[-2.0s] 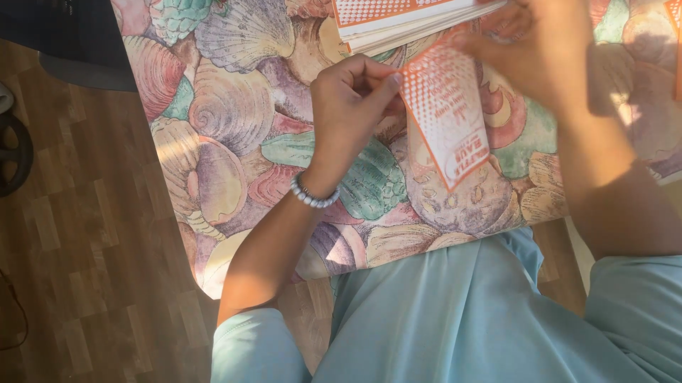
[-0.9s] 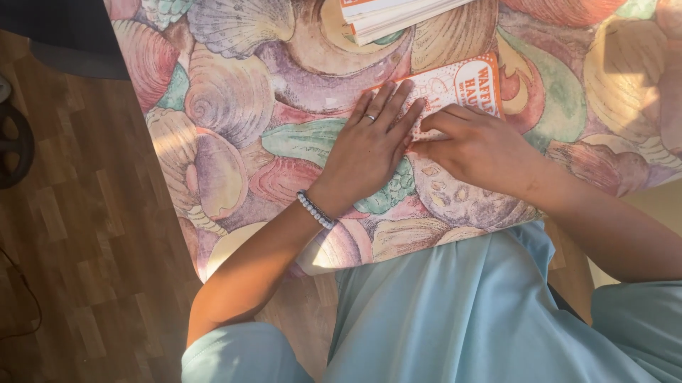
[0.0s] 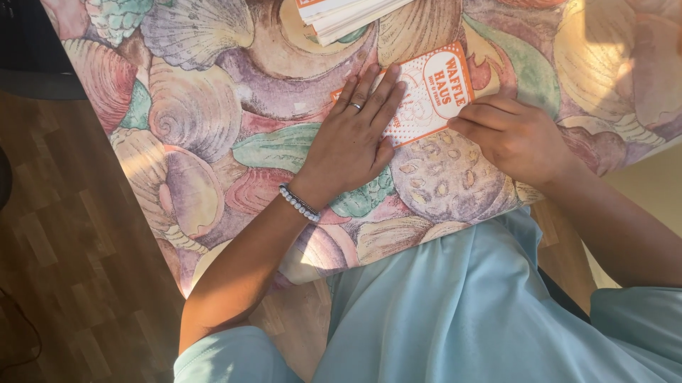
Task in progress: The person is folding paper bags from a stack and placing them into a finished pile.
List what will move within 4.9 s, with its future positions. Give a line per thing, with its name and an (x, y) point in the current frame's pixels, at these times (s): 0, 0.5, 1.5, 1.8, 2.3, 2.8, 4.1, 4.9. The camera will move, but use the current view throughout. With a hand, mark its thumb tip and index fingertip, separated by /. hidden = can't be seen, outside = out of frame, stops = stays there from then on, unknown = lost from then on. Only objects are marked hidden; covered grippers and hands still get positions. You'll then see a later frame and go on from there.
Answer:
folded orange and white Waffle Haus paper bag: (408, 101) (409, 102) (414, 100) (411, 99) (411, 91) (436, 134) (434, 93) (439, 91)
left hand: (393, 136)/(404, 83) (403, 137)/(404, 83) (401, 137)/(406, 83) (401, 137)/(406, 82) (394, 118)/(400, 103) (358, 110)/(367, 87) (310, 67)/(308, 29) (310, 90)/(315, 40)
right hand: (473, 122)/(452, 122) (480, 121)/(459, 118) (480, 46)/(475, 46) (470, 107)/(456, 106) (473, 82)/(492, 42) (480, 60)/(492, 69) (517, 9)/(556, 53) (535, 17)/(557, 52)

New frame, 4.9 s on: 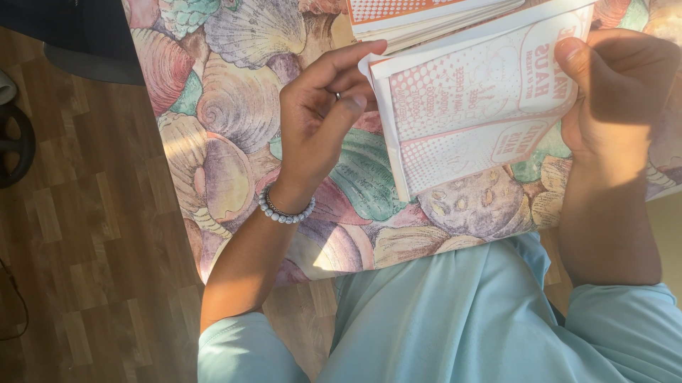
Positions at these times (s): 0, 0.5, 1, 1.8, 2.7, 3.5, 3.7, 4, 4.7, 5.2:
folded orange and white Waffle Haus paper bag: (474, 106) (463, 124) (459, 123) (441, 115) (435, 148) stops
left hand: (366, 90)/(379, 46) (369, 82)/(374, 70) (368, 81)/(371, 65) (374, 80)/(374, 67) (381, 137)/(399, 118) (369, 159)/(395, 140) (379, 165)/(397, 145) (384, 176)/(405, 145) (387, 183)/(405, 141) (407, 168)/(408, 142)
right hand: (564, 54)/(581, 86) (544, 77)/(583, 10) (538, 60)/(547, 39) (484, 104)/(493, 35) (470, 149)/(467, 129) (420, 180)/(426, 179) (419, 179)/(420, 185) (413, 182)/(411, 185) (482, 179)/(466, 174) (489, 173)/(479, 172)

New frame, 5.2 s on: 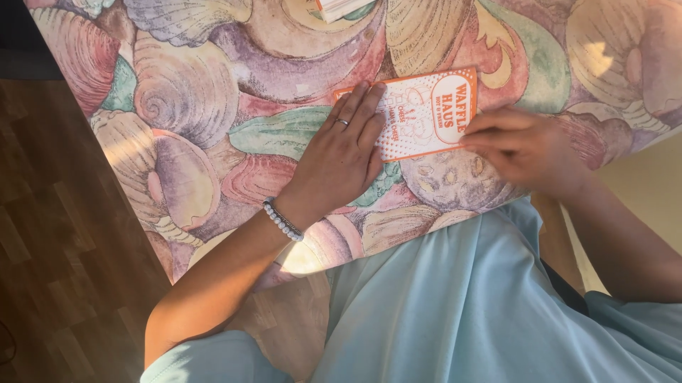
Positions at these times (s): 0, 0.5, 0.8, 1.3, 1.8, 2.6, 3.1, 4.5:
left hand: (386, 148)/(384, 119) (392, 152)/(396, 99) (391, 154)/(396, 98) (390, 153)/(398, 94) (387, 154)/(399, 95) (384, 146)/(371, 82) (393, 117)/(382, 71) outside
right hand: (475, 143)/(464, 143) (461, 146)/(451, 150) (465, 154)/(446, 152) (447, 154)/(439, 140) (459, 79)/(452, 80) (412, 123)/(407, 81) (458, 99)/(456, 66) outside

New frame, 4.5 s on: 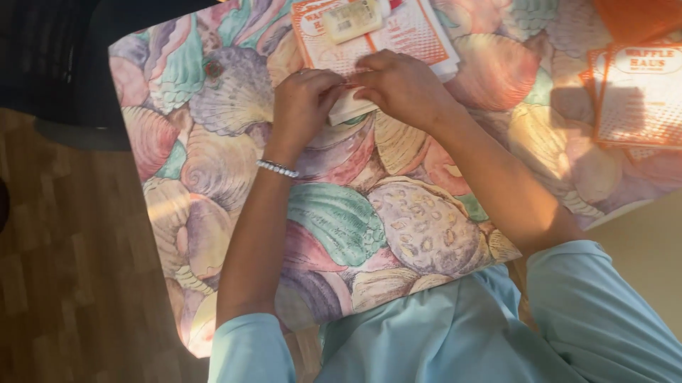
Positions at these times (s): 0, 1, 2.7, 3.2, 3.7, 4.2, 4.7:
unfolded Waffle Haus paper bag sheet: (370, 40) (370, 47) (370, 51) (356, 48) (361, 19) (367, 23) (380, 96)
small cream glue bottle: (355, 20) (355, 20) hidden hidden (326, 47) (334, 39) (342, 29)
left hand: (344, 90)/(346, 86) (336, 82)/(317, 68) (320, 79)/(318, 46) (331, 68)/(330, 65) outside (287, 29)/(300, 16) (321, 123)/(321, 111)
right hand: (358, 95)/(357, 81) (346, 82)/(348, 79) (352, 75)/(354, 77) unknown

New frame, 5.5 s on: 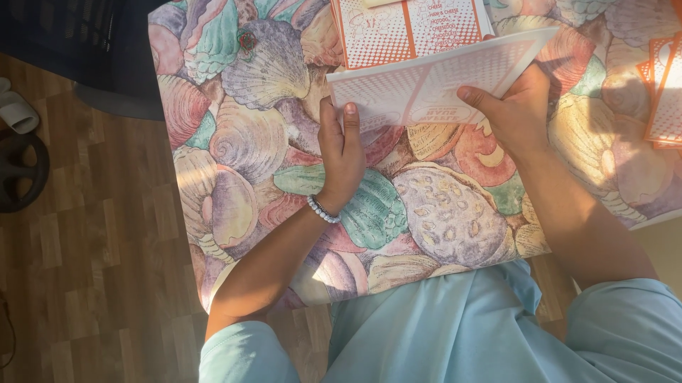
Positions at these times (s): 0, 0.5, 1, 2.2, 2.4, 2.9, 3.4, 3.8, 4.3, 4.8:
unfolded Waffle Haus paper bag sheet: (426, 87) (425, 90) (424, 88) (434, 89) (433, 88) (419, 95) (434, 206) (419, 185) stops
left hand: (349, 107)/(349, 120) (348, 109)/(351, 122) (348, 107)/(350, 122) (358, 109)/(362, 117) (358, 111)/(364, 113) (357, 111)/(363, 115) (339, 162)/(332, 134) (358, 140)/(370, 131) (355, 139)/(356, 146) (350, 145)/(359, 144)
right hand: (460, 90)/(477, 63) (458, 95)/(473, 77) (496, 81)/(580, 27) (467, 94)/(477, 73) (472, 101)/(496, 52) (413, 68)/(427, 38) (415, 137)/(415, 137) (405, 130)/(397, 137) (404, 129)/(398, 134) (429, 136)/(419, 139)

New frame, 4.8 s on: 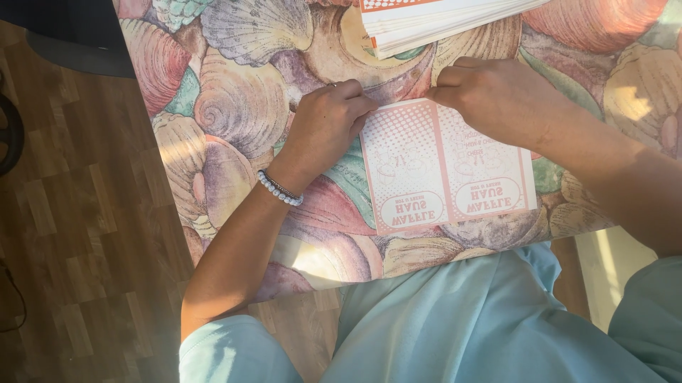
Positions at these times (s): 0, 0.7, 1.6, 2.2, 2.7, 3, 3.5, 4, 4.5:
left hand: (364, 110)/(375, 108) (372, 118)/(380, 114) (380, 112)/(373, 121) (369, 117)/(363, 125) (396, 143)/(409, 103) (401, 143)/(403, 106) (403, 139)/(408, 102) (396, 132)/(430, 95) (403, 130)/(433, 95)
right hand: (460, 98)/(448, 102) (445, 114)/(437, 117) (443, 115)/(410, 104) (440, 115)/(403, 110) (441, 116)/(433, 113) (443, 114)/(442, 115) (474, 110)/(470, 110) (487, 107)/(453, 99) (489, 105)/(453, 97)

